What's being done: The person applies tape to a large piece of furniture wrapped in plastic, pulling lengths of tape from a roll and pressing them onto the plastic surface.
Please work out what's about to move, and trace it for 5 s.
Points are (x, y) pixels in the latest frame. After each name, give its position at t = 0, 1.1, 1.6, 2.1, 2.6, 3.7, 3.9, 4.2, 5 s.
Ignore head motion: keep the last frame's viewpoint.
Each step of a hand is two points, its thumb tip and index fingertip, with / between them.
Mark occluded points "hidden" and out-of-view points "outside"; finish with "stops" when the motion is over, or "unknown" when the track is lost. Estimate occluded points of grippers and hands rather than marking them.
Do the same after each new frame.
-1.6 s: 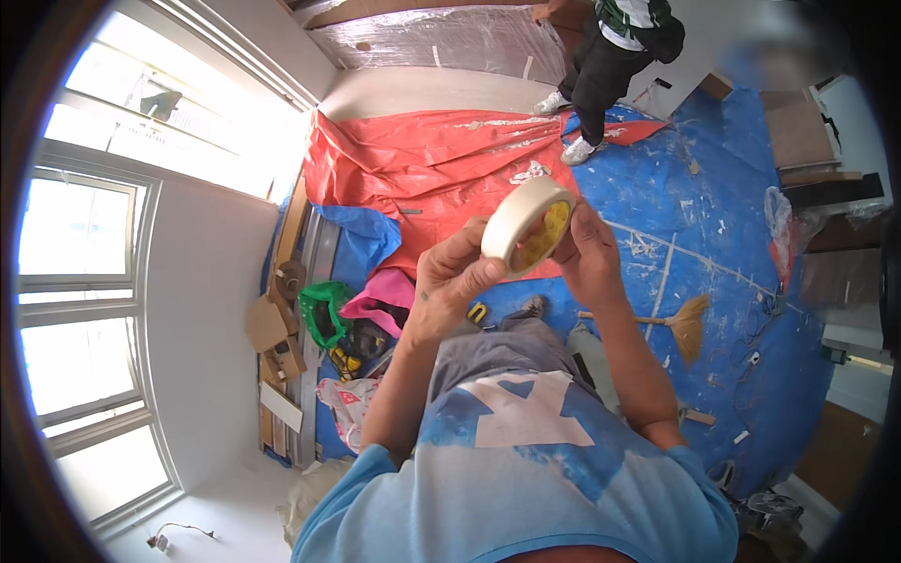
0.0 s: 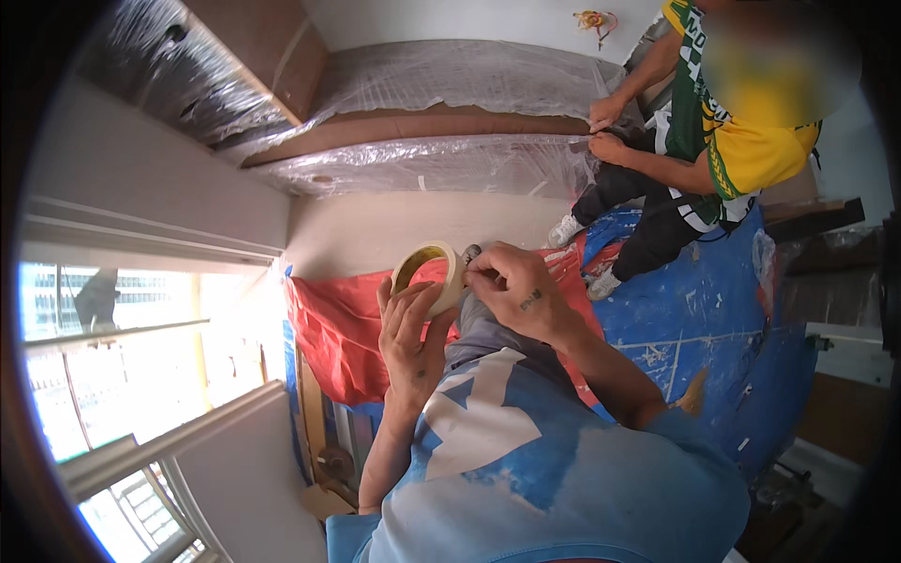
roll of masking tape: (428, 279) (483, 107) (508, 121) (551, 137) (582, 92) (603, 59) (601, 58) (591, 55) (568, 61)
left hand: (454, 311)/(440, 287) (505, 104)/(503, 114) (527, 142)/(518, 143) (553, 147)/(555, 153) (572, 98)/(582, 104) (592, 60)/(592, 68) (588, 58)/(589, 68) (576, 58)/(578, 68) (565, 70)/(562, 67)
right hand: (473, 278)/(475, 270) (527, 97)/(537, 104) (536, 142)/(525, 144) (574, 178)/(570, 176) (574, 191)/(568, 188) (575, 143)/(568, 148) (572, 149)/(570, 154) (566, 97)/(582, 109) (554, 71)/(576, 82)

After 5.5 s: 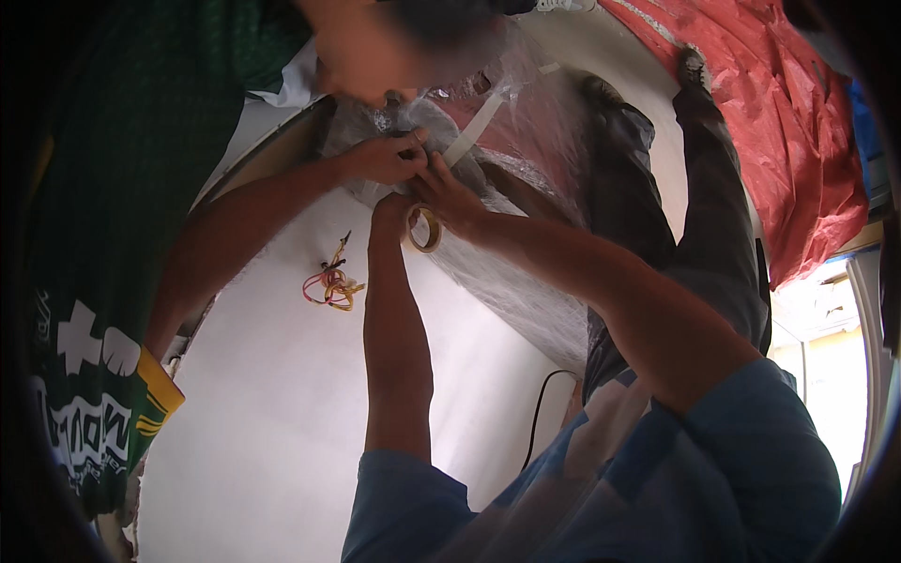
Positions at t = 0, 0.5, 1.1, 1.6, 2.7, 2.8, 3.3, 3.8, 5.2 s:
roll of masking tape: (422, 228) (429, 217) (447, 276) (531, 274) (621, 117) (631, 104) (666, 108) (639, 120) (419, 31)
left hand: (420, 203)/(420, 209) (426, 194)/(425, 204) (434, 242)/(437, 247) (518, 239)/(496, 216) (655, 134)/(623, 91) (662, 123)/(630, 86) (690, 124)/(663, 98) (667, 130)/(645, 133) (456, 47)/(447, 27)
right hand: (436, 208)/(413, 186) (440, 203)/(419, 180) (447, 207)/(425, 192) (481, 248)/(461, 212) (652, 92)/(649, 91) (665, 82)/(661, 79) (706, 87)/(691, 71) (706, 100)/(695, 91) (481, 44)/(490, 43)

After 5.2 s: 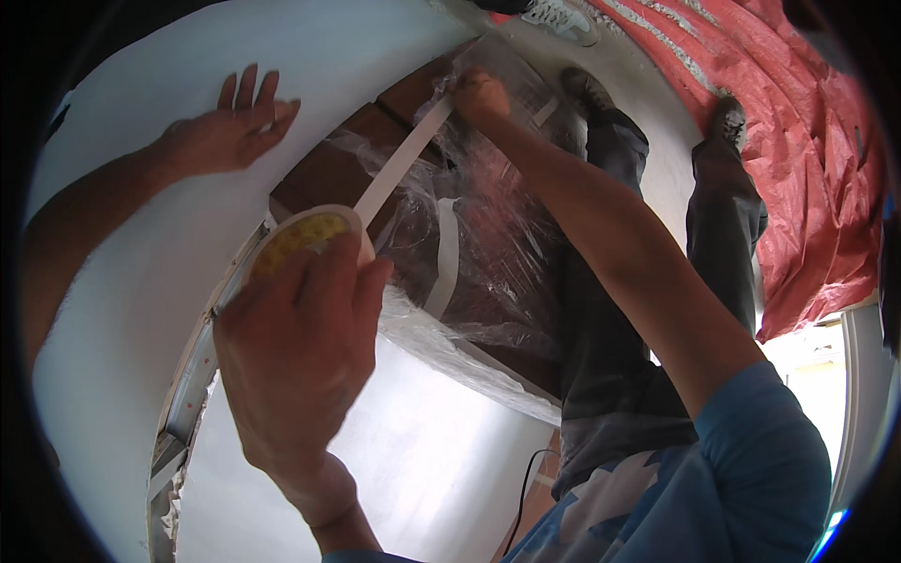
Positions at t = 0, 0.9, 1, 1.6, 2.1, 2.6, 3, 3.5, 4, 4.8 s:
roll of masking tape: (307, 256) (262, 255) (271, 252) (231, 277) (214, 291) (207, 287) (202, 282) hidden hidden hidden
left hand: (375, 266)/(352, 232) (331, 275)/(317, 248) (338, 268)/(323, 239) (263, 280)/(246, 275) (233, 278)/(217, 274) (217, 271)/(212, 268) (210, 280)/(204, 262) (207, 214)/(220, 183) (200, 208)/(206, 176) (203, 253)/(211, 234)
right hand: (448, 84)/(461, 79) (437, 98)/(444, 78) (427, 118)/(439, 94) (424, 131)/(409, 108) (439, 117)/(424, 92) (325, 217)/(338, 201) (364, 225)/(366, 207) (337, 241)/(333, 227) (314, 261)/(332, 250) (322, 235)/(333, 221)

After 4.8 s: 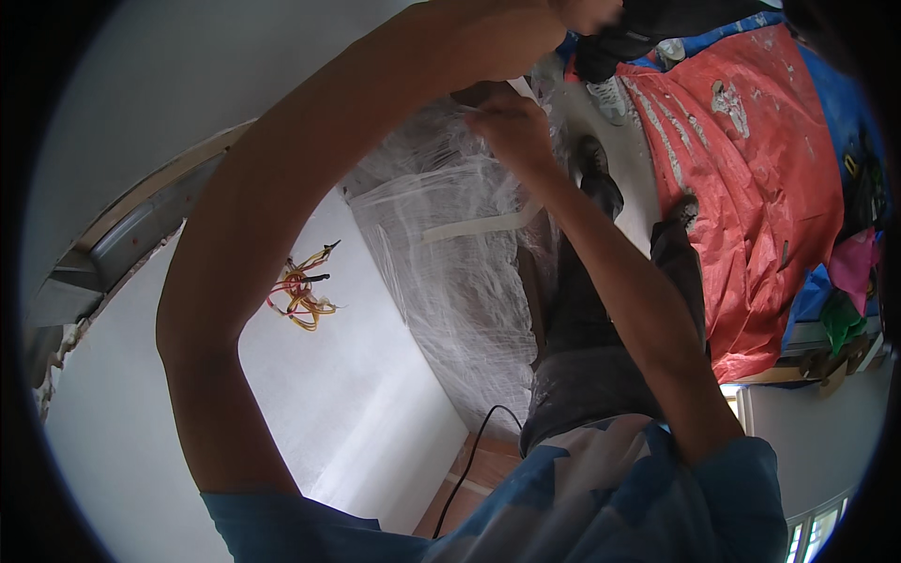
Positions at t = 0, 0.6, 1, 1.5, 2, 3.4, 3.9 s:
roll of masking tape: hidden hidden (385, 147) (388, 135) (402, 152) (385, 234) (398, 236)
left hand: (510, 48)/(506, 46) (531, 109)/(515, 95) (422, 142)/(407, 143) (430, 123)/(416, 115) (431, 121)/(422, 131) (416, 232)/(408, 227) (420, 228)/(408, 224)
right hand: (466, 123)/(470, 121) (512, 122)/(508, 129) (515, 117)/(516, 111) (452, 169)/(449, 137) (448, 163)/(445, 135) (535, 52)/(522, 41) (515, 78)/(508, 78)

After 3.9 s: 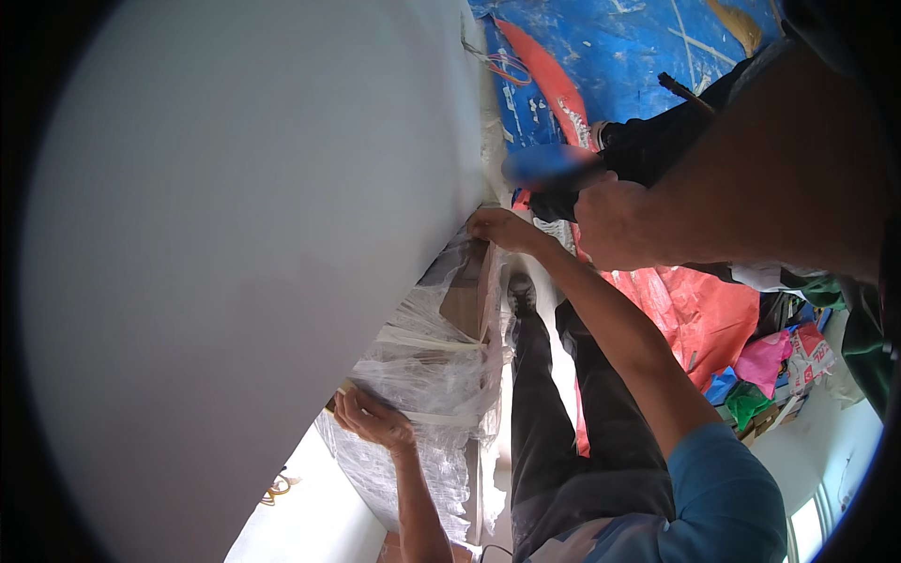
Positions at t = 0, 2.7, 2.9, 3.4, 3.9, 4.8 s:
roll of masking tape: (339, 401) (583, 562) outside outside outside outside
left hand: (363, 396)/(350, 390) outside/(580, 552) outside/(566, 553) outside/(560, 558) outside/(574, 561) outside
right hand: (474, 235)/(466, 229) (600, 555)/(599, 553) (628, 523)/(626, 521) (587, 485)/(584, 482) (593, 492)/(590, 488) (568, 496)/(565, 494)

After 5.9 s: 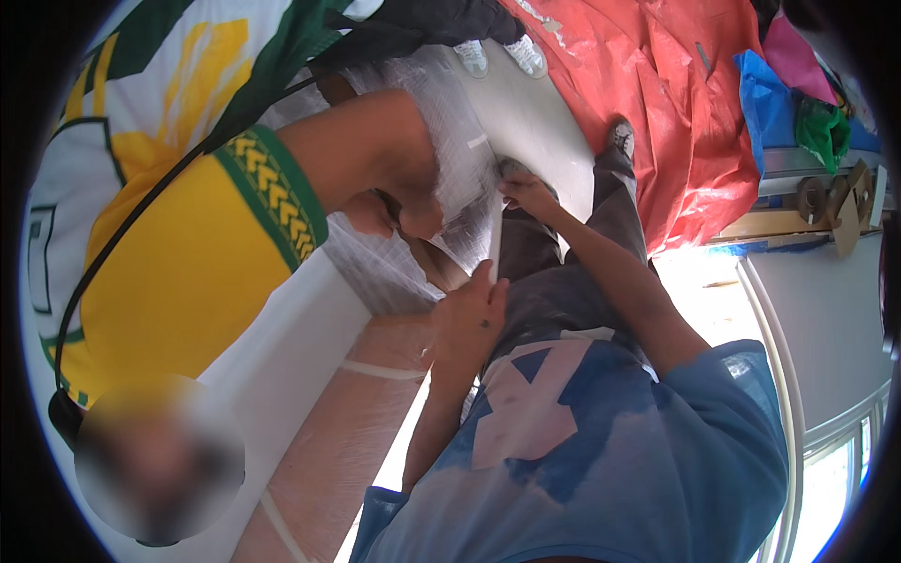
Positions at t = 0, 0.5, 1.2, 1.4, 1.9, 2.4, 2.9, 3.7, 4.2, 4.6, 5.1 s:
roll of masking tape: (487, 291) (452, 313) (402, 302) (398, 285) (375, 288) (357, 289) (359, 290) (353, 280) (354, 245) (358, 261) (350, 288)
left hand: (502, 284)/(489, 265) (467, 309)/(456, 298) (418, 278)/(413, 281) (407, 279)/(404, 273) (381, 287)/(377, 292) (364, 285)/(366, 283) (370, 286)/(369, 287) (362, 274)/(362, 278) (365, 239)/(361, 244) (367, 239)/(366, 249) (335, 279)/(337, 280)
right hand: (500, 186)/(499, 189) (471, 208)/(470, 210) (424, 206)/(432, 205) (431, 197)/(438, 196) (429, 233)/(422, 211) (430, 254)/(428, 232) (423, 249)/(425, 242) (409, 249)/(414, 250) (413, 266)/(413, 260) (385, 255)/(370, 234) (391, 281)/(374, 267)

